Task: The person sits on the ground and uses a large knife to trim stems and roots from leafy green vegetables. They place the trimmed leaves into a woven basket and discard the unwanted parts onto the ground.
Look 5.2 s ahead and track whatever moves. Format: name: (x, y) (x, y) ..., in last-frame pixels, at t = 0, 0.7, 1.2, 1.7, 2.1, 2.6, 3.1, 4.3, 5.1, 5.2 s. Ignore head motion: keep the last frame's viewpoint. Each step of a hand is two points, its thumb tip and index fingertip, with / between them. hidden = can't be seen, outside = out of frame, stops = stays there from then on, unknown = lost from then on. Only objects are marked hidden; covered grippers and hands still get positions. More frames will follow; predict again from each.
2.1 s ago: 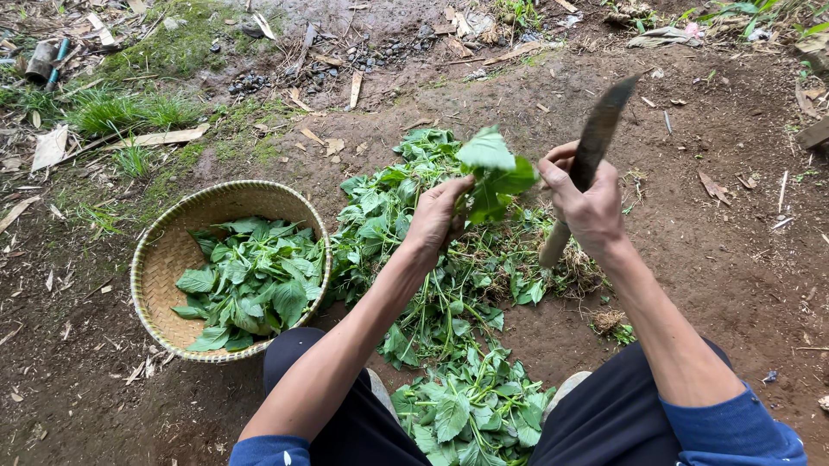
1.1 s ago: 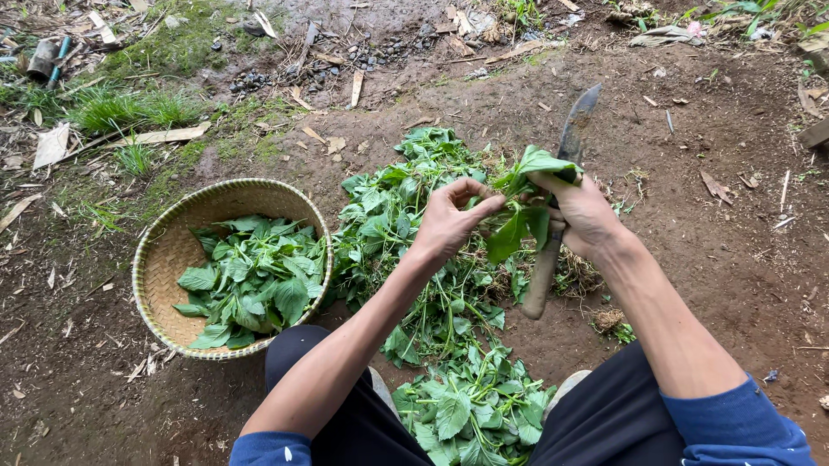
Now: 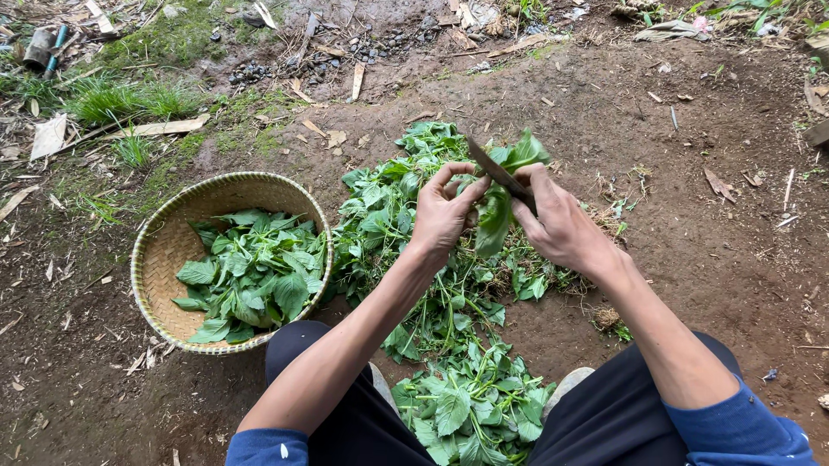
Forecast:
large knife with wooden handle: (525, 197) (532, 202) (525, 208) (523, 205) (548, 195) (545, 225) (550, 223) (542, 230) (391, 236) (364, 228)
leafy green sprig: (503, 188) (509, 180) (522, 163) (527, 183) (496, 222) (493, 200) (503, 208) (485, 227) (350, 272) (294, 282)
left hand: (488, 181)/(479, 173) (476, 174)/(483, 180) (483, 180)/(489, 194) (492, 199)/(499, 207) (462, 214)/(468, 230) (494, 208)/(492, 216) (454, 191)/(446, 192) (492, 230)/(482, 228) (472, 434)/(476, 434) (473, 424)/(477, 433)
right hand: (516, 202)/(507, 185) (521, 199)/(506, 181) (516, 208)/(492, 170) (530, 223)/(515, 186) (517, 207)/(525, 172) (515, 188)/(498, 192) (506, 200)/(498, 220) (494, 225)/(492, 231) (347, 244)/(355, 247) (313, 235)/(317, 236)

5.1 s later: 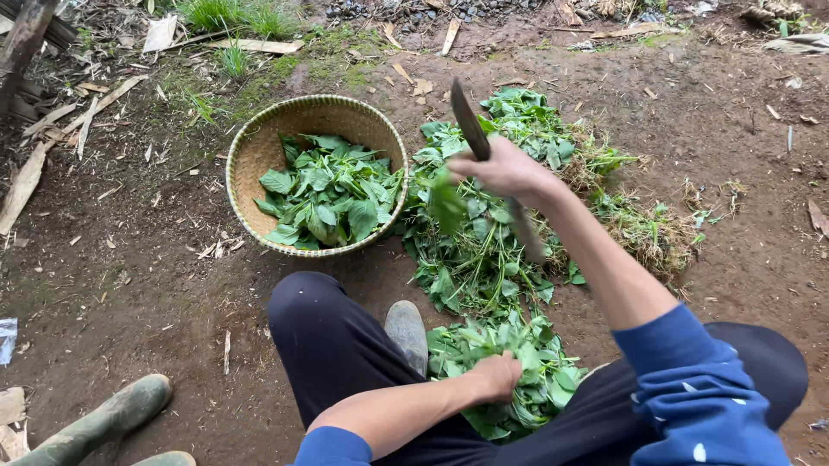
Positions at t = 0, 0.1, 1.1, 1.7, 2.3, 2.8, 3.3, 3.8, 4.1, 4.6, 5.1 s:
large knife with wooden handle: (495, 171) (476, 155) (679, 233) (686, 239) (679, 258) (680, 256) (701, 258) (695, 261) (694, 265) (686, 265) (691, 272)
leafy green sprig: (447, 197) (399, 191) hidden hidden hidden hidden hidden hidden hidden hidden hidden
handful of loose green leaves and stems: hidden hidden hidden hidden hidden hidden hidden (520, 297) (545, 272) (557, 178) (566, 216)
left hand: (502, 387)/(506, 389) (505, 380)/(507, 388) (529, 297)/(510, 318) (500, 241)/(489, 252) (519, 229)/(508, 237) (541, 347)/(525, 343) (525, 323)/(518, 344) (531, 281)/(485, 264) (535, 249)/(528, 259) (539, 175)/(539, 180) (545, 223)/(540, 204)
right hand: (453, 169)/(456, 175) (430, 149)/(427, 154) (622, 229)/(626, 235) (637, 233)/(645, 236) (656, 257)/(626, 244) (654, 251)/(633, 248) (643, 249)/(663, 261) (657, 259)/(641, 238) (673, 265)/(635, 249) (676, 264)/(629, 254) (635, 268)/(646, 267)

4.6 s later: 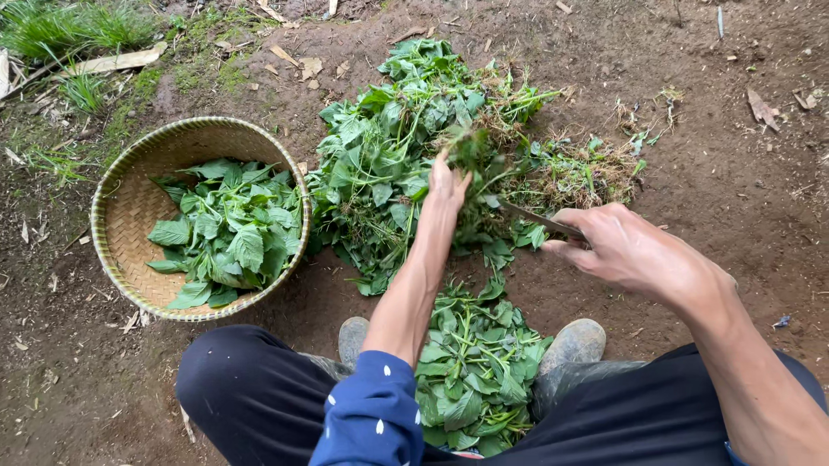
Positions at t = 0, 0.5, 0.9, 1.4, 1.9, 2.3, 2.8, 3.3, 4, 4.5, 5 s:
large knife with wooden handle: (606, 246) (611, 257) (619, 268) (614, 255) (595, 233) (589, 202) (542, 173) (526, 169) (541, 180) (634, 132) (662, 166)
leafy green plant with long stem: hidden hidden hidden hidden hidden (392, 146) (419, 212) (463, 199) (487, 206) (473, 211) (459, 238)
handful of loose green leaves and stems: (469, 153) (487, 195) hidden hidden hidden hidden hidden hidden hidden hidden hidden
left hand: (448, 156)/(451, 158) (466, 208)/(457, 188) (477, 315)/(465, 300) (463, 270)/(463, 275) (420, 174)/(417, 166) (396, 111)/(404, 109) (454, 117)/(453, 117) (479, 169)/(489, 163) (505, 169)/(510, 169) (490, 162)/(497, 172) (466, 159)/(487, 158)
right hand: (597, 245)/(545, 245) (552, 264)/(565, 258) (529, 267)/(565, 272) (526, 231)/(578, 235) (596, 203)/(554, 180) (543, 189)/(537, 173) (525, 169)/(505, 134) (517, 171)/(497, 135) (524, 171)/(509, 152) (621, 109)/(616, 95) (616, 156)/(645, 148)

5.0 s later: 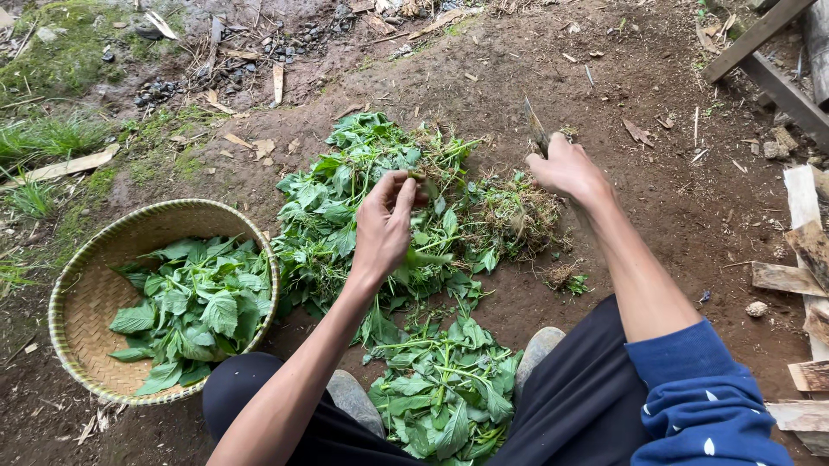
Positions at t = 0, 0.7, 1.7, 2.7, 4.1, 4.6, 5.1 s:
large knife with wooden handle: (560, 171) (489, 206) (509, 183) (478, 201) (492, 230) (488, 230) (526, 175)
leafy green plant with long stem: (414, 246) (431, 209) (434, 203) (435, 200) (444, 231) (366, 249) (216, 318)
left hand: (408, 182)/(424, 180) (356, 167)/(357, 170) (437, 200)/(427, 187) (444, 199)/(443, 194) (410, 239)/(417, 215) (357, 254)/(360, 258) (295, 221)/(278, 214)
right hand: (524, 168)/(546, 161) (446, 217)/(450, 213) (487, 157)/(475, 159) (471, 206)/(452, 188) (446, 195)/(423, 203) (441, 192)/(425, 201) (500, 122)/(500, 135)

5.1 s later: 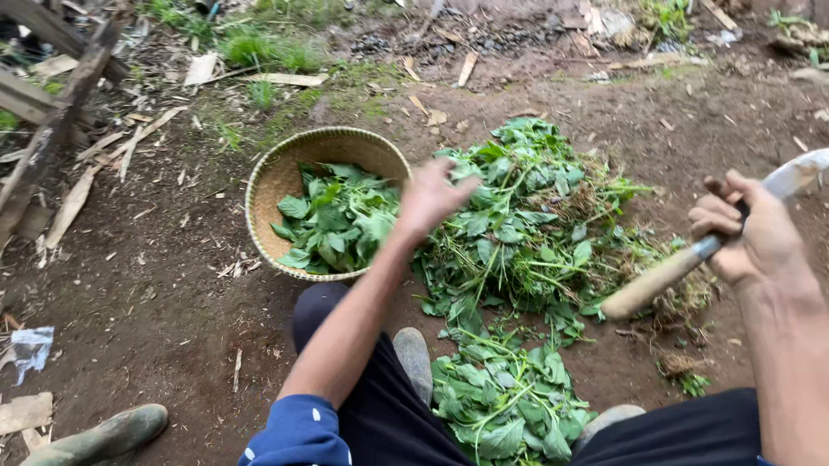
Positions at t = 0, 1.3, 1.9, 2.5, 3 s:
large knife with wooden handle: (725, 236) (620, 227) (612, 225) (743, 176) (730, 171)
left hand: (477, 182)/(460, 171) (590, 306)/(583, 293) (603, 311)/(585, 308) (522, 269)/(525, 264) (540, 278)/(541, 276)
right hand: (723, 172)/(716, 185) (569, 248)/(569, 232) (570, 249)/(567, 244) (706, 201)/(700, 188) (703, 195)/(693, 187)

